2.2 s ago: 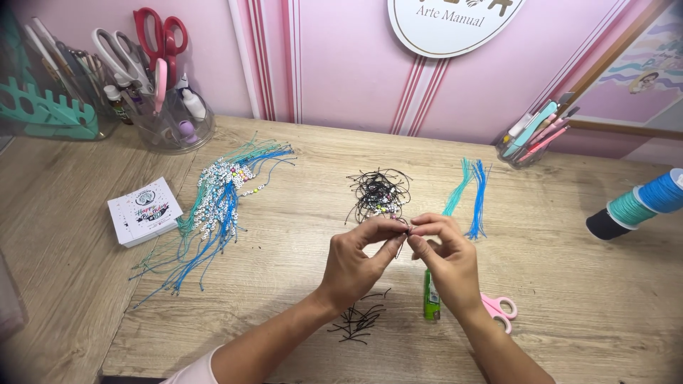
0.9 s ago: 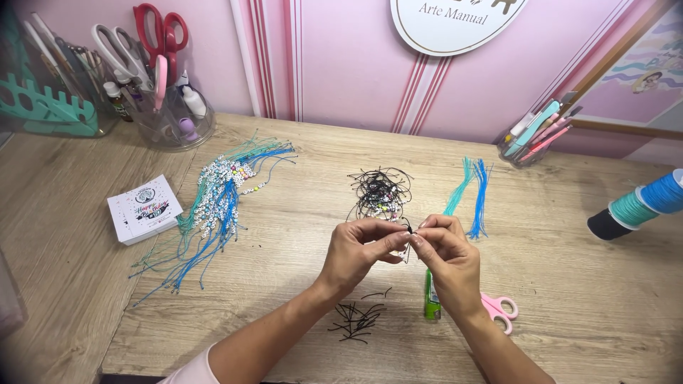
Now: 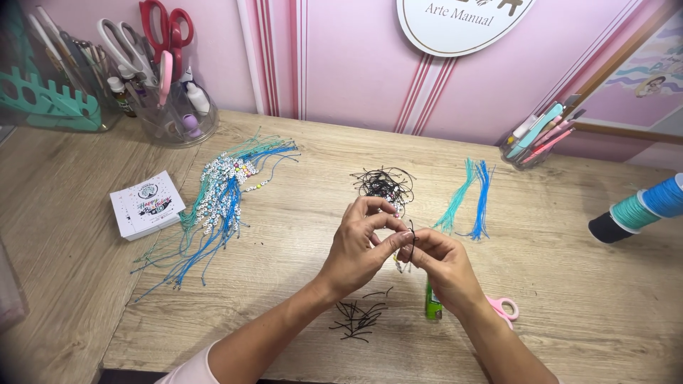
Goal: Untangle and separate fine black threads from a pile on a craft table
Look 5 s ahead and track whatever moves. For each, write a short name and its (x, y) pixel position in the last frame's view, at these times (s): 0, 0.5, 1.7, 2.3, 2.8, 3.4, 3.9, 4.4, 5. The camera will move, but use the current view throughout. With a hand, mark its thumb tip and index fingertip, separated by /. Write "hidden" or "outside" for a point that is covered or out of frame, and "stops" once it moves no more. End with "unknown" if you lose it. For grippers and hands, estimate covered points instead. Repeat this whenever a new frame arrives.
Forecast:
left hand: (409, 235)/(404, 234) (409, 235)/(406, 236) (407, 232)/(402, 234) (407, 234)/(402, 234) (408, 233)/(402, 235) (403, 231)/(403, 235) (400, 222)/(403, 229) (394, 225)/(389, 224) (409, 229)/(391, 210)
right hand: (404, 248)/(401, 241) (422, 230)/(419, 226) (410, 242)/(435, 226) (408, 243)/(428, 230) (410, 240)/(415, 232) (417, 239)/(420, 235) (423, 234)/(428, 237) (418, 235)/(423, 237) (414, 240)/(420, 237)

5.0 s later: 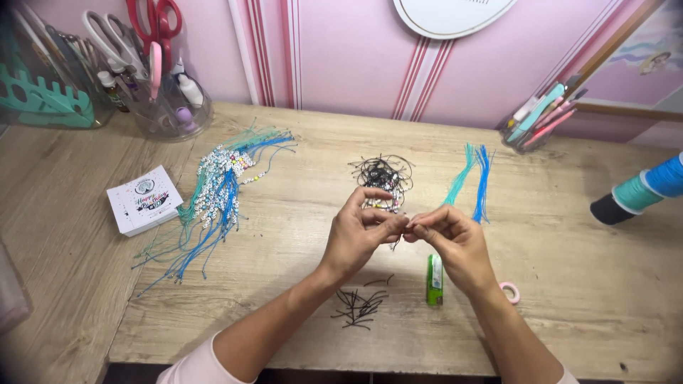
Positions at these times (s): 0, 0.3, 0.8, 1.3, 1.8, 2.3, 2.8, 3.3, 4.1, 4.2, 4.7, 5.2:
small pink-handled scissors: (503, 290) (503, 290) (490, 304) (486, 301) (394, 309) (396, 296) (406, 296) (402, 299) (400, 294) (402, 293) (400, 290) (429, 302)
left hand: (408, 217)/(389, 198) (400, 222)/(404, 212) (400, 224)/(408, 209) (398, 224)/(405, 205) (401, 231)/(410, 213) (399, 231)/(410, 215) (394, 230)/(410, 215) (403, 225)/(405, 214) stops
right hand: (413, 228)/(419, 225) (477, 258)/(470, 244) (505, 311)/(498, 288) (499, 311)/(497, 283) (423, 323)/(404, 307) (409, 314)/(401, 295) (417, 331)/(405, 304) (412, 329)/(401, 301) (408, 323)/(398, 295) (408, 321)/(400, 296) (404, 317)/(397, 293) (432, 335)/(442, 288)

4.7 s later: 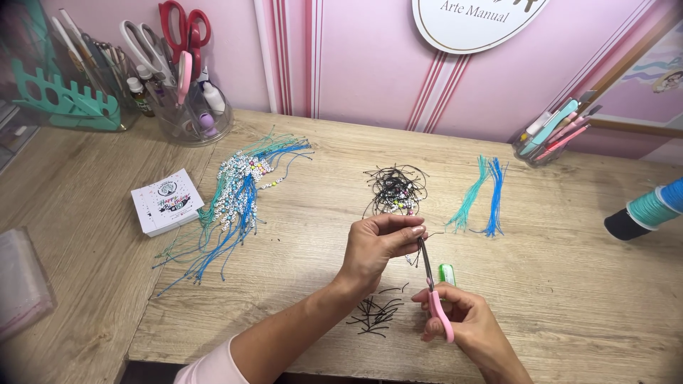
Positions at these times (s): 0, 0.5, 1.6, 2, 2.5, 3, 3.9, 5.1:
black cord bracelet with beads: (416, 249) (415, 249) (414, 224) (418, 226) (425, 227) (431, 235) stops
small pink-handled scissors: (433, 293) (460, 307) (507, 270) stops
green lighter: (447, 278) (447, 278) (450, 279) (478, 220) (450, 228) (447, 247) (445, 245) (467, 235)
left hand: (421, 230)/(422, 221) (423, 234)/(425, 221) (420, 228)/(420, 204) (428, 234)/(423, 203) (432, 243)/(428, 199) (439, 256)/(437, 209) (439, 255)/(436, 210) (435, 252)/(435, 202)
right hand: (421, 326)/(414, 302) (450, 345)/(459, 299) (438, 299)/(441, 301) (470, 228)/(452, 224) (454, 216)/(440, 215) (450, 226)/(437, 250) (447, 225)/(435, 249) (440, 235)/(427, 236)

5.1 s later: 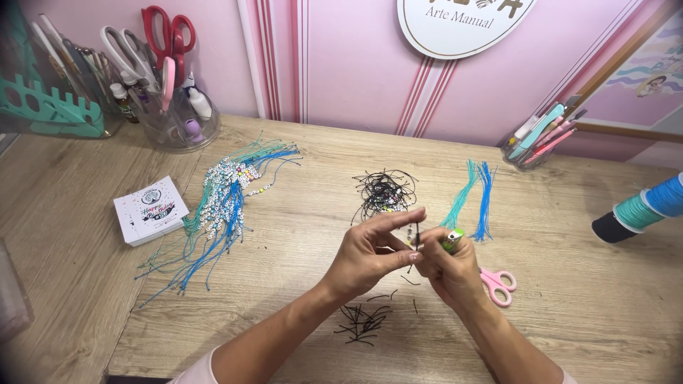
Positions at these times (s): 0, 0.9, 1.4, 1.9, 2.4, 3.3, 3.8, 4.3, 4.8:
green lighter: (451, 241) (432, 252) (431, 251) (447, 238) (445, 241) (431, 252) (431, 254) (432, 253) (455, 240)
right hand: (427, 239)/(414, 240) (436, 227)/(422, 261) (435, 226)/(423, 256) (421, 235)/(415, 236) (472, 221)/(428, 254) (434, 235)/(419, 259) (433, 236)/(420, 258) (434, 237)/(419, 258) (424, 243)/(418, 236)

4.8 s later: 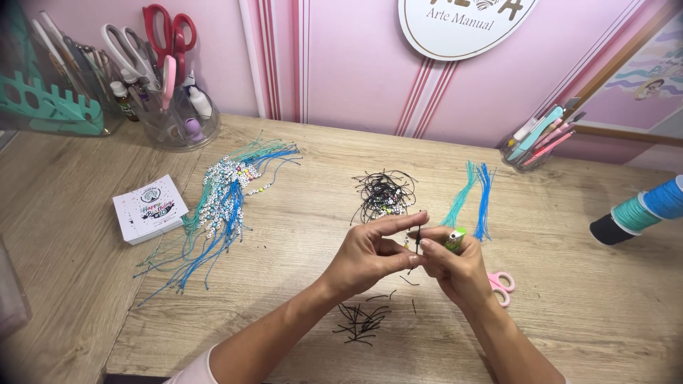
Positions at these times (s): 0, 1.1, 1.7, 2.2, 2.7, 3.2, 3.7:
black cord bracelet with beads: (415, 240) (414, 241) (413, 241) (414, 239) (400, 239) (385, 200) (386, 199)
green lighter: (454, 241) (428, 253) (432, 248) (446, 236) (449, 240) (453, 301) (472, 308)
left hand: (419, 261)/(422, 214) (418, 264)/(422, 215) (417, 264)/(423, 215) (417, 262)/(421, 214) (402, 243)/(412, 218) (377, 184)/(383, 167) outside
right hand: (423, 243)/(417, 236) (431, 232)/(420, 261) (440, 228)/(420, 255) (422, 237)/(418, 244) (459, 223)/(435, 235) (442, 303)/(446, 298) (371, 341)/(391, 274)

